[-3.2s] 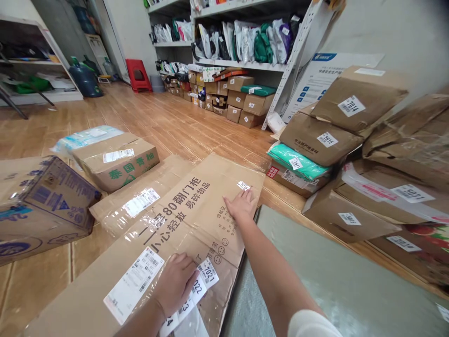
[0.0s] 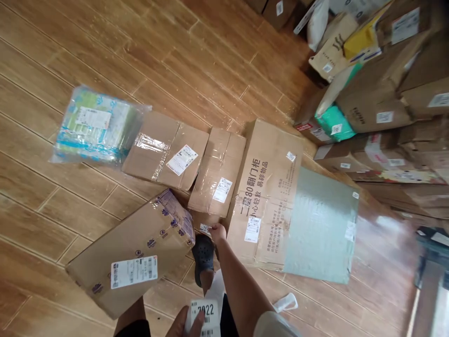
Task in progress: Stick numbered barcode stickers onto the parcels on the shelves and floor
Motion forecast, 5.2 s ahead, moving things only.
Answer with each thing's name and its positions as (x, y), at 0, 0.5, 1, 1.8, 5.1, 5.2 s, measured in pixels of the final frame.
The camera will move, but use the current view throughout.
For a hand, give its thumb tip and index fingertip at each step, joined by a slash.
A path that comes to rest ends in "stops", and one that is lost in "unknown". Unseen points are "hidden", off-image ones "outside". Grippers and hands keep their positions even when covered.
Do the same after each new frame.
strip of numbered barcode stickers: (205, 317) hidden hidden (138, 274) hidden hidden
barcode sticker 7022: (205, 312) hidden hidden (149, 260) hidden hidden
right hand: (209, 217)/(209, 225) (210, 212)/(209, 215) (166, 248)/(168, 248) (143, 247)/(148, 252) (89, 193)/(97, 183) (75, 206)/(82, 205)

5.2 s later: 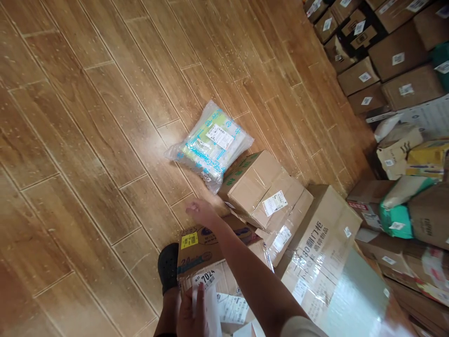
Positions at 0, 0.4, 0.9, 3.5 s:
strip of numbered barcode stickers: hidden (220, 309) outside outside
barcode sticker 7024: hidden (217, 287) outside (186, 274)
right hand: (187, 212)/(188, 211) (209, 295)/(212, 286) outside/(230, 332) (183, 272)/(182, 274)

